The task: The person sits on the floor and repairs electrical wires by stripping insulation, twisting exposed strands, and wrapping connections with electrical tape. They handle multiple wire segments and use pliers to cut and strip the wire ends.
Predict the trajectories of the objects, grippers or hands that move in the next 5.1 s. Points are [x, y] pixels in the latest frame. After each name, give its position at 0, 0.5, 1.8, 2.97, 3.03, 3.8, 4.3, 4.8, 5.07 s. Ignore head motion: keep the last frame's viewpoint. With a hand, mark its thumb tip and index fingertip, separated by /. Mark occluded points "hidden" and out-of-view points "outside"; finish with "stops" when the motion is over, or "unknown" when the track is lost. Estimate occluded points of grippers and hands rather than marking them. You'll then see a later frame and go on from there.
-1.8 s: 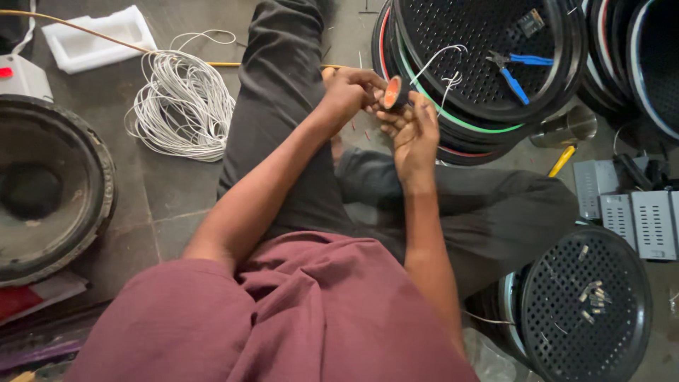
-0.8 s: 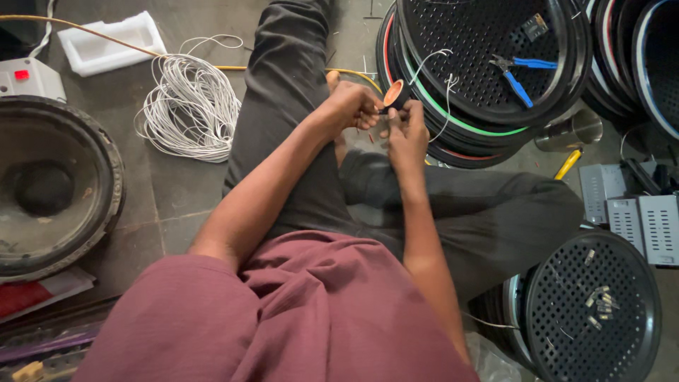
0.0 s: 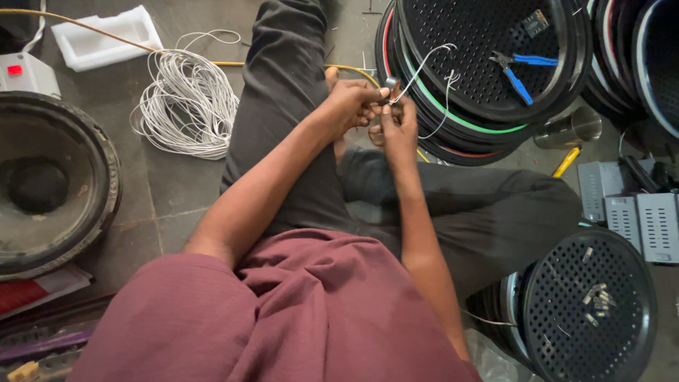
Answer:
black electrical tape roll: [394, 89] hidden [384, 81] [374, 110] [375, 107] [409, 84] [387, 86] [378, 96] [373, 102]
white wire with connector: [420, 68] [418, 74] [411, 63] [411, 68] [413, 66] [438, 61] [414, 64] [405, 74] [400, 70]
left hand: [385, 88]/[377, 99] [387, 102]/[386, 95] [369, 87]/[378, 83] [379, 97]/[383, 88] [378, 96]/[381, 87] [388, 94]/[395, 85] [374, 83]/[368, 98] [369, 98]/[369, 90] [364, 85]/[363, 81]
right hand: [386, 107]/[390, 98] [387, 106]/[385, 114] [403, 96]/[404, 82] [383, 107]/[384, 109] [384, 105]/[382, 109] [438, 91]/[414, 85] [377, 106]/[380, 93] [370, 103]/[370, 115] [378, 101]/[372, 107]

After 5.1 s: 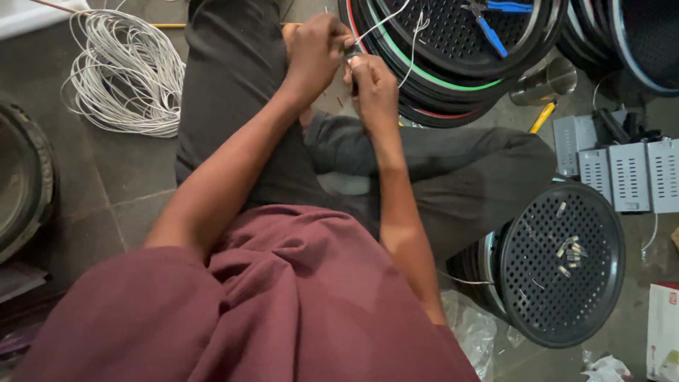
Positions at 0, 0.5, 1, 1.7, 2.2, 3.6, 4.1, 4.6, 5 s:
black electrical tape roll: [353, 60] hidden hidden [341, 54] stops
white wire with connector: [382, 22] [380, 22] hidden hidden [361, 16] [387, 13] [385, 15] [371, 16] [370, 15]
left hand: [342, 40]/[340, 36] [362, 50]/[367, 9] unknown
right hand: [359, 59]/[352, 66] [361, 71]/[356, 58] [343, 62]/[339, 62] [355, 39]/[354, 27] [359, 35]/[352, 35] [361, 36]/[370, 28] [363, 36]/[368, 39] [366, 35]/[365, 37] [379, 26]/[365, 34]

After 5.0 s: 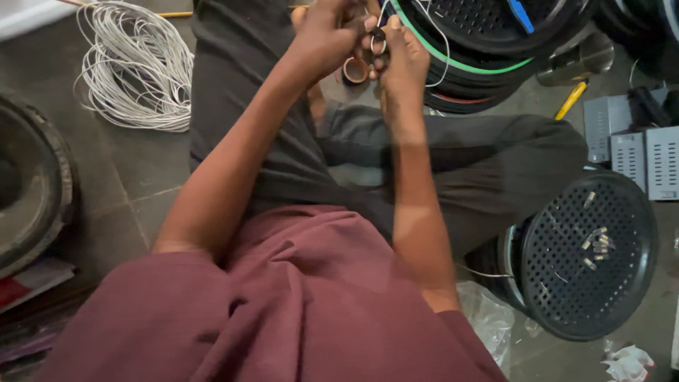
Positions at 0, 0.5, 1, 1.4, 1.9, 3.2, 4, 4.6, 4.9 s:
white wire with connector: [384, 11] [376, 1] [379, 18] [387, 4] outside outside outside [394, 5] [394, 37]
left hand: [371, 18]/[371, 17] [366, 23]/outside [360, 66]/[374, 13] [357, 66]/[372, 20] [365, 51]/[371, 9] [376, 45]/[375, 11] [364, 23]/[361, 4] [372, 39]/[369, 8] [407, 11]/outside
right hand: [394, 22]/[379, 31] [375, 36]/[374, 26] [361, 59]/[362, 55] [366, 53]/[370, 50] [372, 44]/[374, 40] [385, 39]/[406, 34] [385, 38]/[385, 22] [376, 57]/[384, 26] [404, 40]/[422, 11]

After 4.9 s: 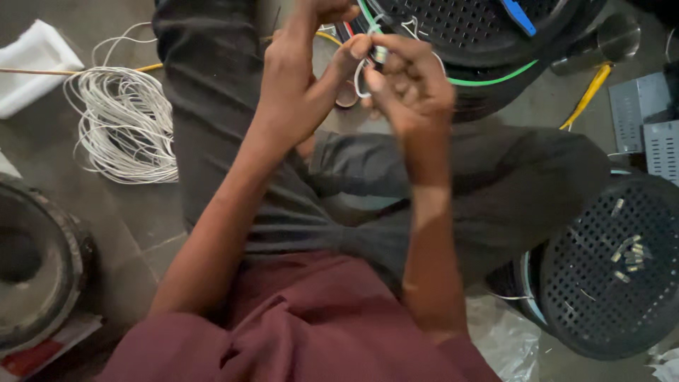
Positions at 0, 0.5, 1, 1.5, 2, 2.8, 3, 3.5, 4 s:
white wire with connector: [359, 80] outside outside outside outside outside outside outside outside
left hand: [365, 53]/[346, 11] [437, 43]/[446, 16] [416, 2]/outside [429, 27]/outside [414, 49]/[438, 6] [417, 64]/[419, 49] [418, 65]/[429, 39] [410, 66]/[425, 38] [416, 72]/[429, 39]
right hand: [370, 78]/[384, 44] outside outside outside outside outside outside outside outside

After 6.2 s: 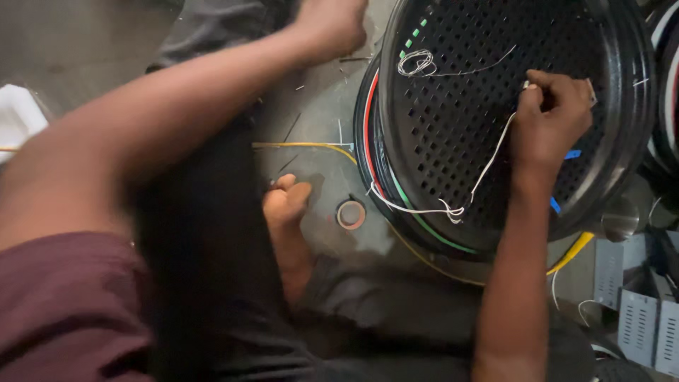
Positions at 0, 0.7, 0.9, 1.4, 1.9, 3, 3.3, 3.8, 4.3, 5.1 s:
white wire with connector: [488, 164] [484, 161] [500, 173] [491, 157] [495, 154] [500, 157] stops
round black perforated speaker grille: [504, 95] [504, 95] [504, 95] [504, 95] [504, 95] [495, 96] [509, 91] [498, 82] [491, 88] [486, 93]
thin black cable tie: hidden hidden hidden [551, 115] [532, 84] [556, 99] stops
left hand: [354, 24]/[355, 16] outside outside [557, 126]/[546, 132] [568, 103]/[558, 105] [441, 24]/outside outside [472, 1]/[488, 11] [467, 52]/[479, 61] [466, 53]/[481, 57]
right hand: [537, 101]/[532, 82] [561, 84]/[572, 63] [552, 85]/[554, 73] [544, 131]/[551, 126] [555, 137]/[561, 131] [592, 119]/[599, 116] [596, 121]/[602, 118] [591, 118]/[597, 116] [589, 114]/[594, 110] [575, 114]/[584, 111]

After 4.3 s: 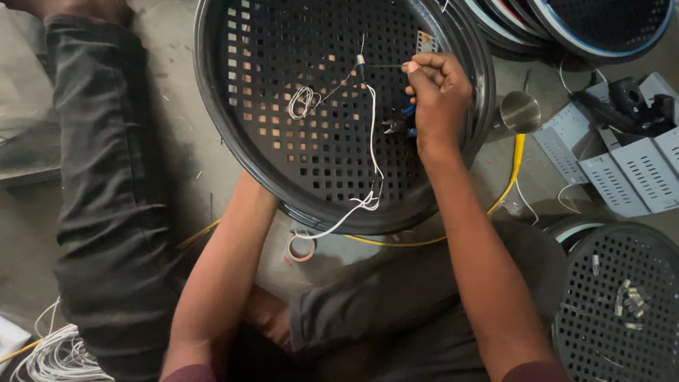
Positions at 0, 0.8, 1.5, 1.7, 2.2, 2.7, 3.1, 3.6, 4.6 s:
round black perforated speaker grille: [337, 90] [335, 97] [334, 99] [334, 99] [337, 91] [350, 100] stops
thin black cable tie: [384, 66] [381, 69] [381, 70] [380, 70] [379, 69] [371, 74] [370, 74] [369, 63] [366, 60]
left hand: [283, 89]/[300, 86] [282, 90]/[298, 83] [280, 90]/[295, 79] [279, 90]/[295, 78] [206, 77]/[197, 58] [325, 81]/[322, 58] [341, 65]/[348, 50] [356, 62]/[362, 58] [359, 61]/[363, 55]
right hand: [412, 65]/[414, 60] [406, 70]/[410, 63] [411, 68]/[413, 63] [410, 69]/[412, 62] [400, 67]/[403, 61] [385, 65]/[387, 59] [380, 66]/[385, 62] [375, 63]/[385, 43] [371, 61]/[388, 36]

